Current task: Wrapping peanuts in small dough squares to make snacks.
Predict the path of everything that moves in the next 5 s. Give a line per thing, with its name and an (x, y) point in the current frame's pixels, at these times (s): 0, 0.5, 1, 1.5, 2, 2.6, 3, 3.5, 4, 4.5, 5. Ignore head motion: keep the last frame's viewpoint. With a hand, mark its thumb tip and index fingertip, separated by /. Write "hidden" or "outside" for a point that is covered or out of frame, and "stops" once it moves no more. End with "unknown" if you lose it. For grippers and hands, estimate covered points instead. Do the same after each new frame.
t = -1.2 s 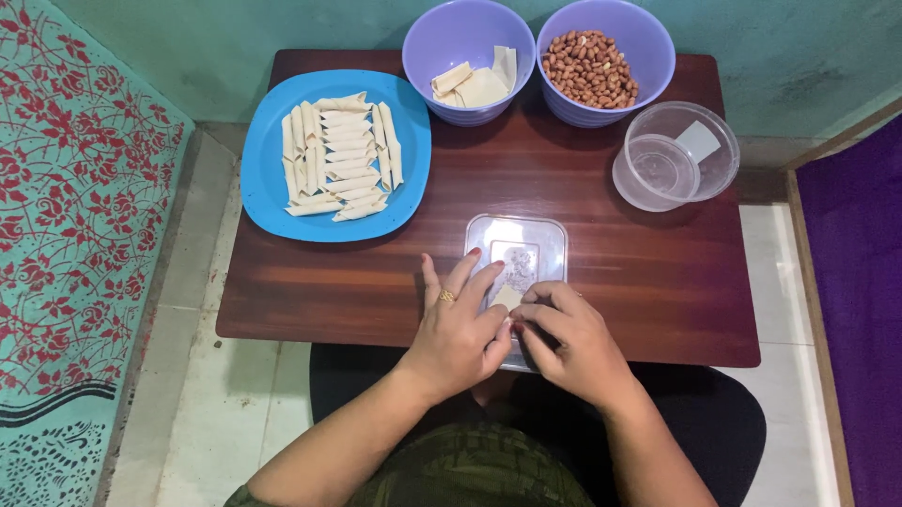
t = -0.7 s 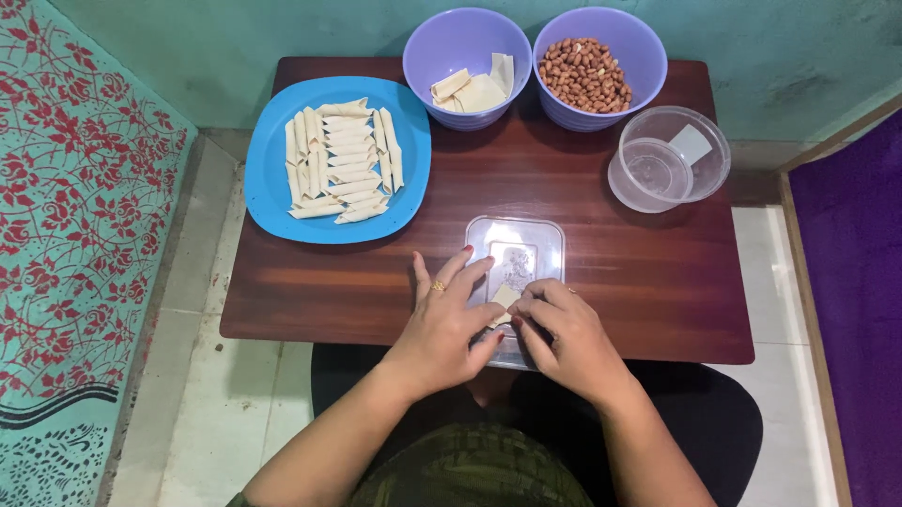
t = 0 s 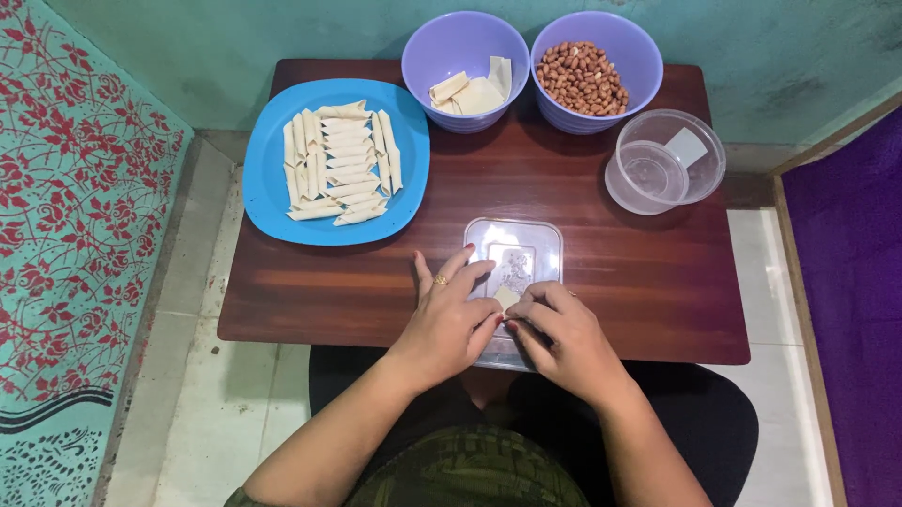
right hand: (514, 324)/(511, 315) (516, 316)/(509, 309) (517, 313)/(509, 307) (516, 318)/(508, 302) (520, 311)/(512, 305) (518, 314)/(511, 306) (550, 312)/(527, 297) (554, 334)/(518, 319) (679, 175)/(654, 162) (621, 223)/(620, 196) (535, 366)/(508, 311)

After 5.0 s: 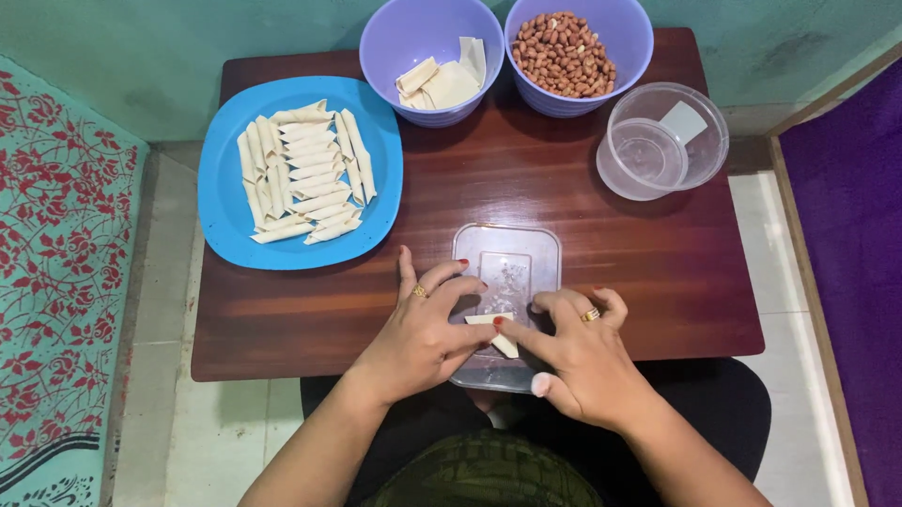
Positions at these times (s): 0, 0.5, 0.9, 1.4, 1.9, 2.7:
left hand: (485, 337)/(492, 338) (480, 334)/(492, 335) (480, 339)/(492, 338) (503, 374)/(487, 343) stops
right hand: (535, 387)/(502, 321) (522, 379)/(499, 317) (556, 388)/(522, 331) (648, 145)/(660, 168) (616, 382)/(540, 304) (542, 411)/(508, 335)

